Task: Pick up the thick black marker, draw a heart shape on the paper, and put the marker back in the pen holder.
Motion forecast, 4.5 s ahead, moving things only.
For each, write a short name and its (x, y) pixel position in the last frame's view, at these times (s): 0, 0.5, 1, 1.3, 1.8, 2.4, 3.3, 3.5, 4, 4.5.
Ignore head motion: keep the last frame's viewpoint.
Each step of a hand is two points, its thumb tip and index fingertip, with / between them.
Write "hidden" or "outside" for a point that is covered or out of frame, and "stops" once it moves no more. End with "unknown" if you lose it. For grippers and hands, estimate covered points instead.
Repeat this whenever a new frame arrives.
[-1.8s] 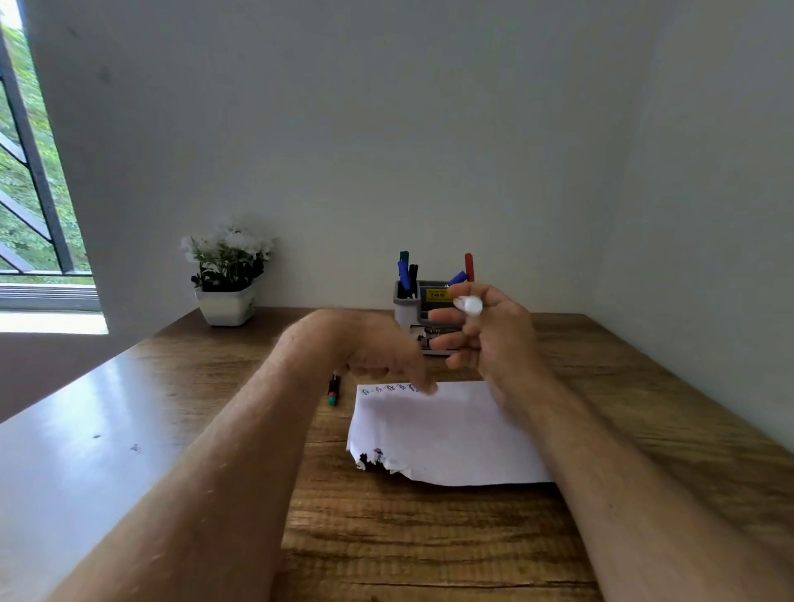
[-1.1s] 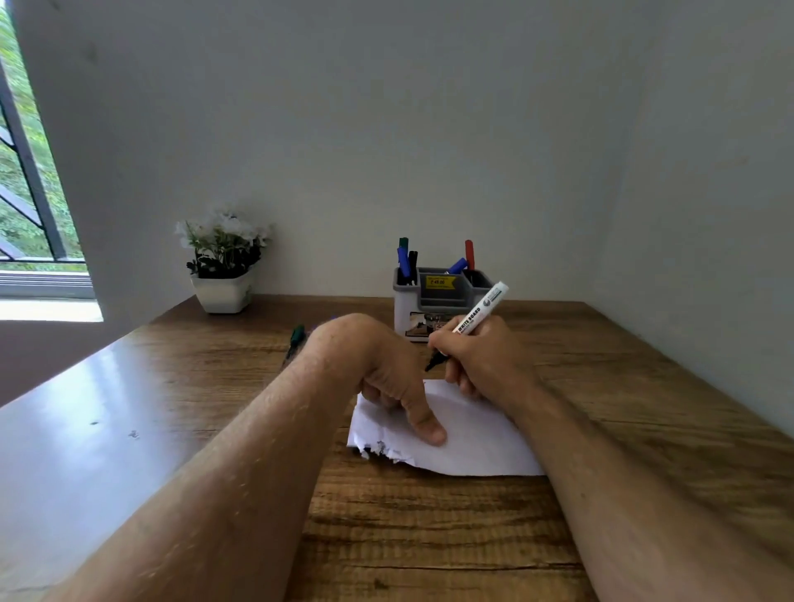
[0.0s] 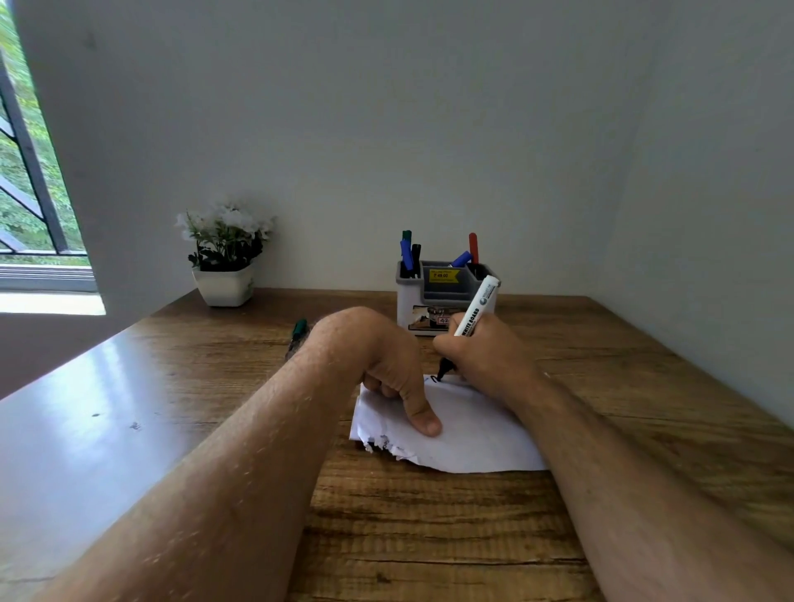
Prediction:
white-barrelled black marker: (470, 323) (469, 323) (484, 313) (505, 296) (501, 281) (479, 291) (449, 305) (448, 303) (436, 289) (446, 294)
black marker cap: hidden hidden hidden hidden (398, 301) (419, 295) (413, 283) (413, 281) (417, 274) (425, 272)
left hand: (436, 424)/(407, 395) (437, 424)/(408, 394) (442, 417)/(413, 398) (452, 340)/(419, 346) (396, 292)/(427, 296) (411, 287)/(436, 292) (410, 262)/(406, 272) (409, 261)/(403, 269) (411, 254)/(410, 260) (444, 285)/(423, 262)
right hand: (435, 342)/(446, 343) (432, 345)/(446, 349) (444, 324)/(456, 331) (463, 303)/(469, 312) (457, 280)/(458, 283) (451, 282)/(447, 278) (438, 299)/(439, 294) (436, 296)/(438, 292) (437, 280)/(438, 286) (448, 283)/(445, 290)

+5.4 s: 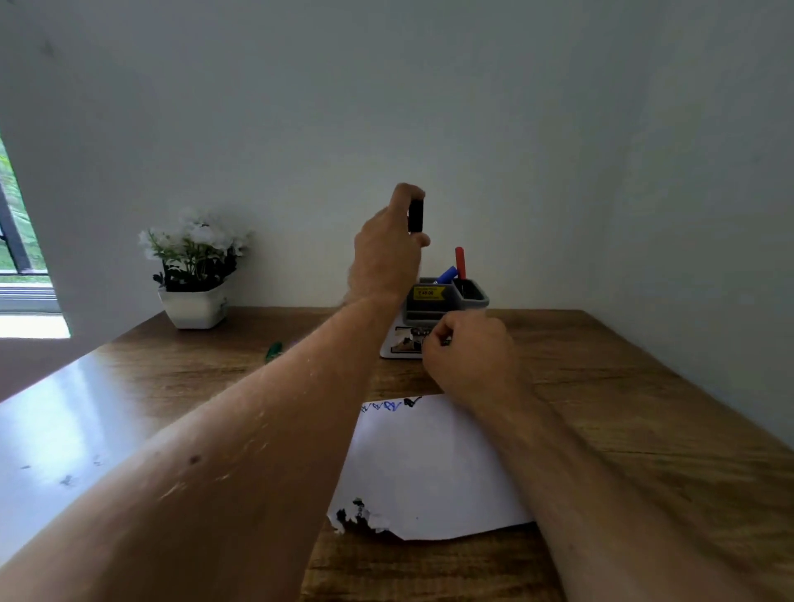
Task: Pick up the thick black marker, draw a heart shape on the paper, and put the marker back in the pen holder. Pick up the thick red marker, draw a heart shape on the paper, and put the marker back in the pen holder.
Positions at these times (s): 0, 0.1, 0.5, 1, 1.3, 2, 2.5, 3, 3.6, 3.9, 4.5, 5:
white-barrelled black marker: (416, 236) (418, 241) (423, 257) (416, 275) stops
black marker cap: (416, 215) (419, 225) (423, 248) (421, 255) stops
red marker with black barrel: hidden hidden hidden hidden hidden hidden hidden (371, 275) (418, 289) (422, 320) (426, 315) (415, 308)
red marker cap: hidden hidden hidden hidden hidden hidden hidden (375, 263) (401, 270) (407, 304) (417, 305) (401, 304)
left hand: (418, 230)/(418, 194) (418, 238)/(422, 205) (420, 255)/(425, 229) (380, 260)/(390, 255) (364, 289)/(380, 286) (332, 334)/(333, 330) (337, 339)/(337, 339) (380, 268)/(376, 261) (415, 290)/(415, 282) (412, 306)/(426, 307) (402, 296)/(421, 299) (395, 288)/(411, 291)
right hand: (430, 334)/(431, 340) (430, 333)/(431, 340) (431, 336)/(431, 345) (398, 378)/(426, 381) (381, 418)/(427, 394) (381, 407)/(440, 406) (380, 406)/(438, 404) (384, 405)/(438, 404) (405, 303)/(420, 287) (420, 316)/(418, 303) (425, 312)/(415, 321) (414, 300)/(420, 336)

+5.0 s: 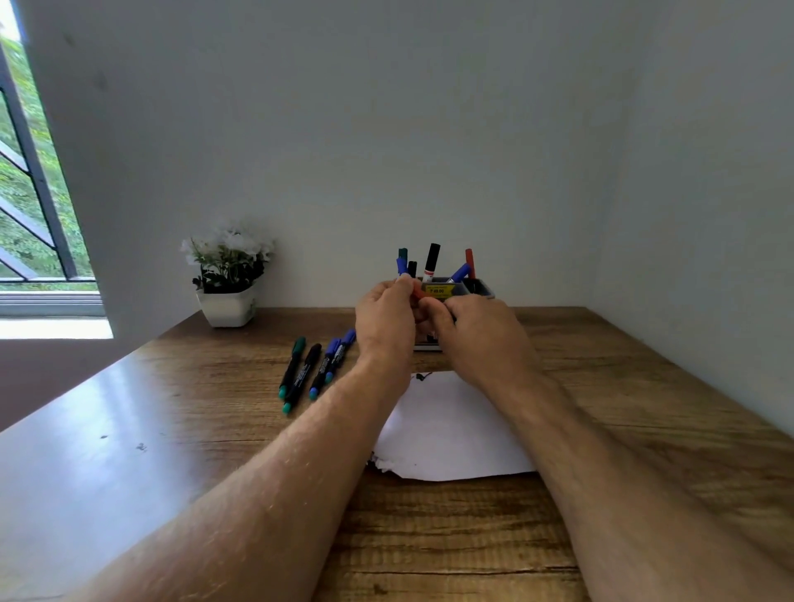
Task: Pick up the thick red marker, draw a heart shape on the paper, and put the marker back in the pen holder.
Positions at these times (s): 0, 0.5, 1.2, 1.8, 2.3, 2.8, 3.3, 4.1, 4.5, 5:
red marker with black barrel: (428, 302) (456, 295) (480, 337) (476, 338) (474, 338) (473, 339) (482, 330) (488, 309) (491, 305) (474, 306)
red marker cap: (416, 298) (397, 306) (395, 322) (368, 319) (371, 318) (373, 316) (376, 313) (408, 307) stops
left hand: (410, 285)/(424, 286) (373, 293)/(390, 293) (370, 312)/(385, 316) (369, 313)/(382, 320) (376, 313)/(385, 320) (376, 312)/(384, 317) (381, 312)/(391, 316) (397, 315)/(422, 310) (392, 318)/(416, 311) (401, 312)/(418, 307)
right hand: (427, 294)/(432, 327) (463, 297)/(444, 307) (438, 332)/(428, 350) (425, 361)/(444, 369) (427, 362)/(445, 369) (424, 362)/(446, 369) (438, 347)/(452, 357) (444, 301)/(443, 304) (448, 299)/(446, 297) (440, 309)/(437, 296)

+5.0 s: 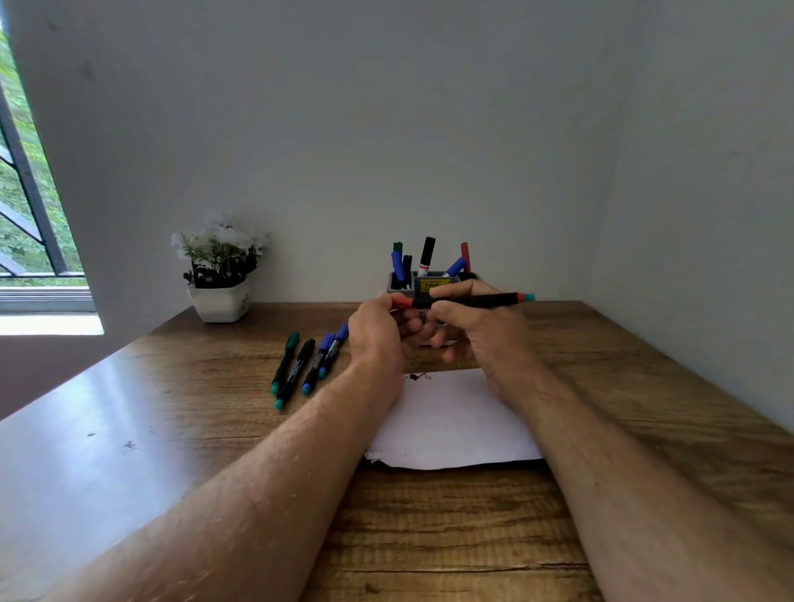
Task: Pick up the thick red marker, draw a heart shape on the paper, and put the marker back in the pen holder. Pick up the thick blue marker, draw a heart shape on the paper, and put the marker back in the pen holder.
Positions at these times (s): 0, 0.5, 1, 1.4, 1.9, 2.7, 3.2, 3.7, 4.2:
red marker with black barrel: (469, 300) (435, 297) (418, 312) (426, 305) (446, 241) (477, 252) (469, 275) stops
red marker cap: (402, 300) (397, 294) (390, 297) (392, 283) (422, 193) (477, 241) (469, 267) stops
left hand: (395, 307)/(412, 302) (383, 296)/(399, 289) (369, 283)/(372, 283) (413, 299)/(386, 273) (438, 223)/(412, 165) (473, 253)/(476, 216) (449, 244)/(458, 241) (375, 278)/(372, 279) (342, 322)/(321, 315)
right hand: (434, 304)/(431, 290) (448, 288)/(452, 298) (420, 307)/(430, 319) (428, 306)/(437, 318) (474, 292)/(468, 314) (452, 324)/(457, 334) (451, 329)/(455, 347) (442, 335)/(450, 352) (431, 335)/(441, 352)

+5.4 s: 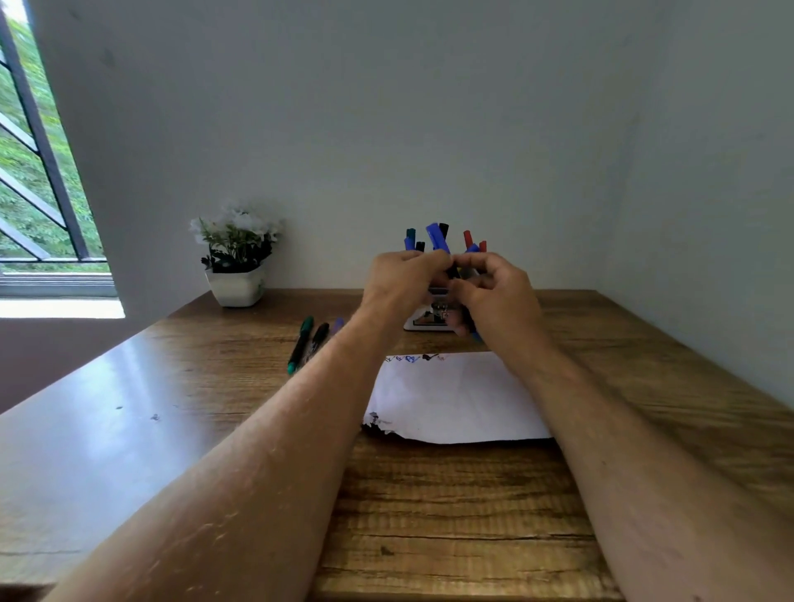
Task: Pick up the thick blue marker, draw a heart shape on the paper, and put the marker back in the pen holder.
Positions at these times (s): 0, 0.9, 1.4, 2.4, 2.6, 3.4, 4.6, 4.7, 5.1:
blue marker with black barrel: (453, 276) (455, 275) (480, 277) (499, 315) (493, 315) (485, 313) (511, 284) (521, 280) (508, 283)
blue marker cap: (437, 238) (440, 262) (403, 275) (428, 310) (429, 310) (429, 312) (428, 293) stops
left hand: (447, 253)/(449, 268) (426, 241)/(434, 251) (386, 285)/(410, 273) (395, 295)/(414, 304) (396, 295)/(417, 305) (395, 292)/(415, 303) (403, 280)/(418, 283) (399, 280)/(414, 282) (402, 281)/(422, 281)
right hand: (453, 276)/(453, 258) (451, 269)/(460, 307) (474, 263)/(460, 291) (455, 342)/(452, 342) (453, 340)/(461, 344) (447, 335)/(452, 343) (467, 291)/(471, 306) (475, 284)/(475, 297) (452, 279)/(454, 284)

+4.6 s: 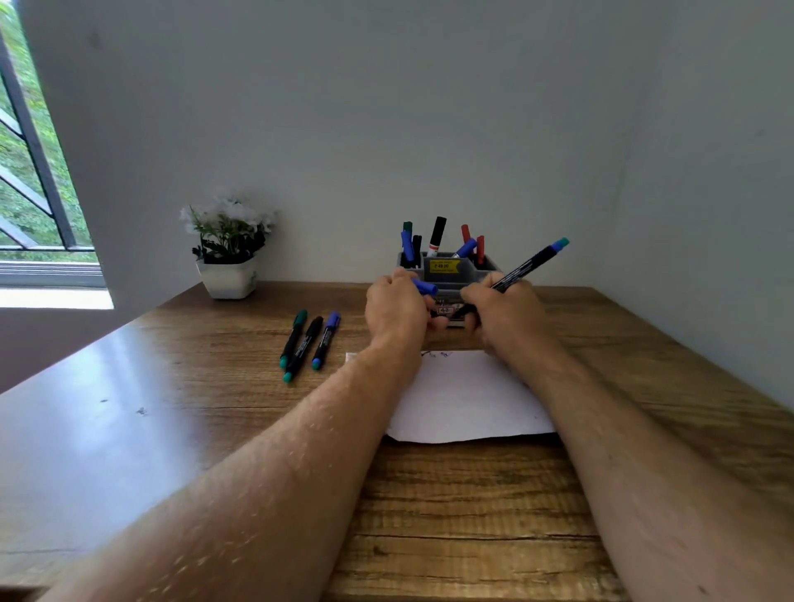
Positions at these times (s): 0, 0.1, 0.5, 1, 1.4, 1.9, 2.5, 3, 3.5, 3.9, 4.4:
blue marker with black barrel: (510, 279) (520, 275) (506, 278) (488, 285) (474, 281) (445, 293) (458, 294) (454, 283) (430, 268) (456, 231) (489, 232)
blue marker cap: (424, 287) (419, 286) (422, 287) (425, 288) (425, 280) (413, 288) (419, 282) (418, 263) (397, 234) (441, 195) (493, 212)
left hand: (400, 274)/(414, 277) (395, 273)/(410, 276) (398, 274)/(418, 275) (403, 277)/(421, 278) (395, 264)/(411, 270) (395, 272)/(404, 274) (401, 262)/(410, 265) (444, 279)/(415, 244) (419, 247)/(374, 192) (448, 207)/(429, 133) (493, 244)/(486, 183)
right hand: (465, 286)/(468, 301) (473, 279)/(473, 292) (449, 273)/(451, 278) (460, 269)/(441, 279) (473, 266)/(472, 273) (445, 289)/(436, 278) (447, 287)/(451, 289) (456, 277)/(456, 285) (478, 301)/(482, 269) (466, 323)/(453, 311) (458, 319)/(465, 333)

